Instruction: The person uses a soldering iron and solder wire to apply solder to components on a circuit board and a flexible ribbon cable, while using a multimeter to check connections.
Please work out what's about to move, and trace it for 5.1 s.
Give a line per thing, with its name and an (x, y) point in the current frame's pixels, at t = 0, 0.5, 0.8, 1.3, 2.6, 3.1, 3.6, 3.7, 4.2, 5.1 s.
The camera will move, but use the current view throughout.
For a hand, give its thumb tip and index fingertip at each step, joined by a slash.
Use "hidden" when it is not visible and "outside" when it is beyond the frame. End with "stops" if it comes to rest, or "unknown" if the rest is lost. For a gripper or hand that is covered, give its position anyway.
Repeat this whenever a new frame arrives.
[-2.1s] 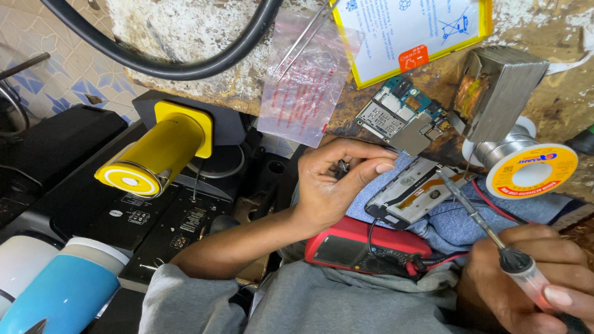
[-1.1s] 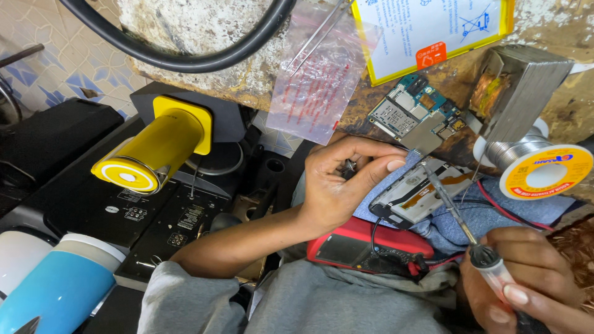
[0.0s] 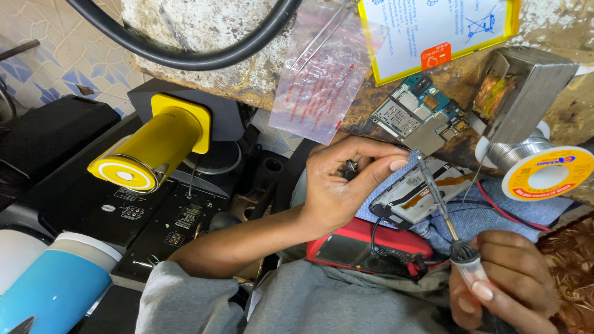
soldering iron: (461, 249) (552, 279) (548, 270) (528, 241) (528, 243) (532, 244) (534, 244) (536, 245) (480, 246) (538, 247)
right hand: (472, 306)/(479, 279) (523, 272)/(542, 297) (573, 272)/(572, 303) (559, 243)/(552, 244) (583, 275)/outside unknown

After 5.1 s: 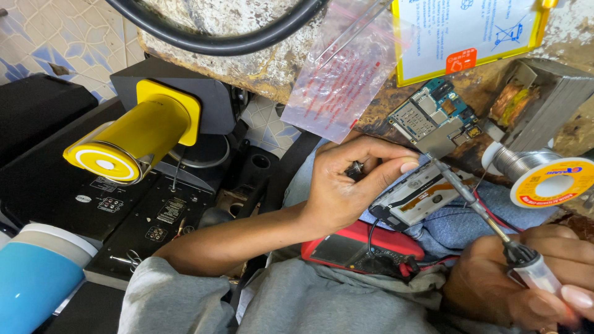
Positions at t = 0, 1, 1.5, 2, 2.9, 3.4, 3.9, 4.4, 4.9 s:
soldering iron: (515, 250) (513, 250) (511, 250) (554, 260) (530, 233) (528, 225) (583, 291) (559, 294) (550, 272)
short thin wire: (422, 155) (420, 155) (420, 159) (429, 195) (442, 230) (434, 217) (415, 174) (419, 167) (419, 162)
left hand: (409, 163)/(412, 158) (406, 165)/(410, 162) (406, 166)/(411, 163) (418, 201)/(420, 188) (423, 239)/(434, 224) (424, 217)/(423, 215) (407, 177)/(407, 176) (409, 172)/(408, 166) (408, 169)/(407, 163)
right hand: (588, 303)/(577, 293) (571, 292)/(558, 283) (578, 308)/(568, 292) (536, 299)/(505, 261) (458, 243)/(486, 280) (457, 235)/(478, 271) outside/(561, 316) outside/(537, 317) (593, 328)/(530, 286)

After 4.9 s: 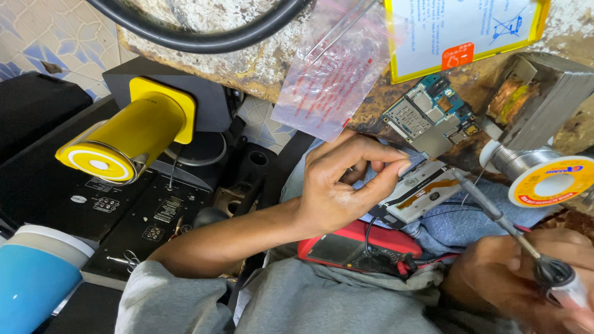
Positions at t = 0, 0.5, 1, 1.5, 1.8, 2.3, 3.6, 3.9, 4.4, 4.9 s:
soldering iron: (546, 265) (519, 263) (506, 257) (505, 257) (502, 254) (505, 250) (468, 260) (452, 253) (449, 250) (447, 250)
right hand: (587, 320)/(526, 280) (565, 321)/(543, 295) (545, 326)/(537, 286) (542, 324)/(537, 287) (543, 325)/(543, 285) (542, 312)/(534, 287) (467, 296)/(473, 291) (447, 283)/(456, 283) (444, 280)/(453, 279) (441, 275)/(449, 277)

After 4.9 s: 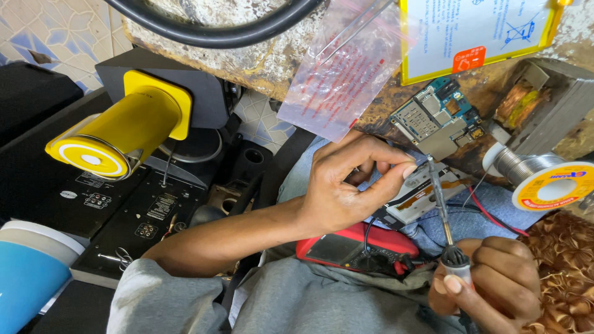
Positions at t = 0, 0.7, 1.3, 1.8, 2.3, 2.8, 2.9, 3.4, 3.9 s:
soldering iron: (452, 252) (481, 267) (502, 252) (498, 247) (501, 252) (502, 254) (502, 254) (502, 256) (505, 259)
right hand: (445, 277)/(454, 280) (485, 309)/(500, 294) (549, 302)/(511, 270) (536, 297)/(505, 269) (539, 311)/(517, 271) (541, 319)/(518, 269) (543, 318)/(519, 269) (544, 316)/(519, 275) (549, 319)/(524, 278)

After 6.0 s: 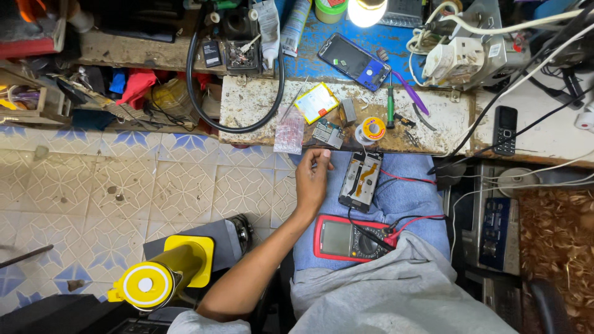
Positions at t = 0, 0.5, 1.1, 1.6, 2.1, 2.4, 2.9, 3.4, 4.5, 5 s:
phone circuit board: (328, 134) (328, 134) (328, 134) (326, 133) (325, 130) (327, 124) (327, 114) stops
metal transformer block: (348, 110) (348, 110) (348, 110) (344, 109) (346, 105) (347, 103) (349, 100) (353, 93) stops
small black and silver connector: hidden hidden hidden hidden (309, 140) (310, 136) (308, 130) (311, 130) hidden (428, 159)
left hand: (325, 151)/(329, 156) (324, 150)/(329, 153) (321, 147)/(325, 150) (320, 143)/(322, 142) (319, 140)/(317, 132) (313, 138)/(317, 129) (311, 130)/(304, 118) (313, 132)/(306, 115) (309, 131)/(318, 128) (325, 142)/(320, 130)

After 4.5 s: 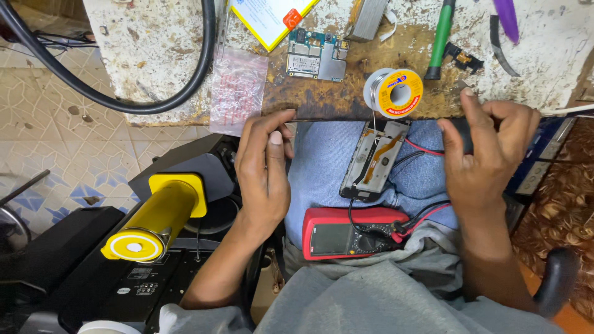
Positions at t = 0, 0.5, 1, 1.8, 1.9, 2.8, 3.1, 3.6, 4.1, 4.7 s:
small black and silver connector: hidden (479, 149) (433, 153) (354, 160) (351, 158) (321, 141) (321, 135) (314, 129) (307, 124) (307, 119)
left hand: (272, 134)/(292, 114) (305, 135)/(296, 113) (298, 130)/(291, 114) (270, 139)/(274, 115) (268, 138)/(274, 114) (277, 139)/(273, 105) (279, 136)/(274, 114) (273, 125)/(274, 116) (282, 126)/(283, 117) (290, 126)/(281, 109)
right hand: (443, 118)/(464, 92) (463, 112)/(467, 120) (344, 142)/(342, 138) (329, 134)/(326, 131) (326, 137)/(323, 133) (302, 122)/(298, 117) (302, 115)/(300, 113) (305, 128)/(311, 93) (322, 133)/(318, 124) (318, 131)/(317, 123)

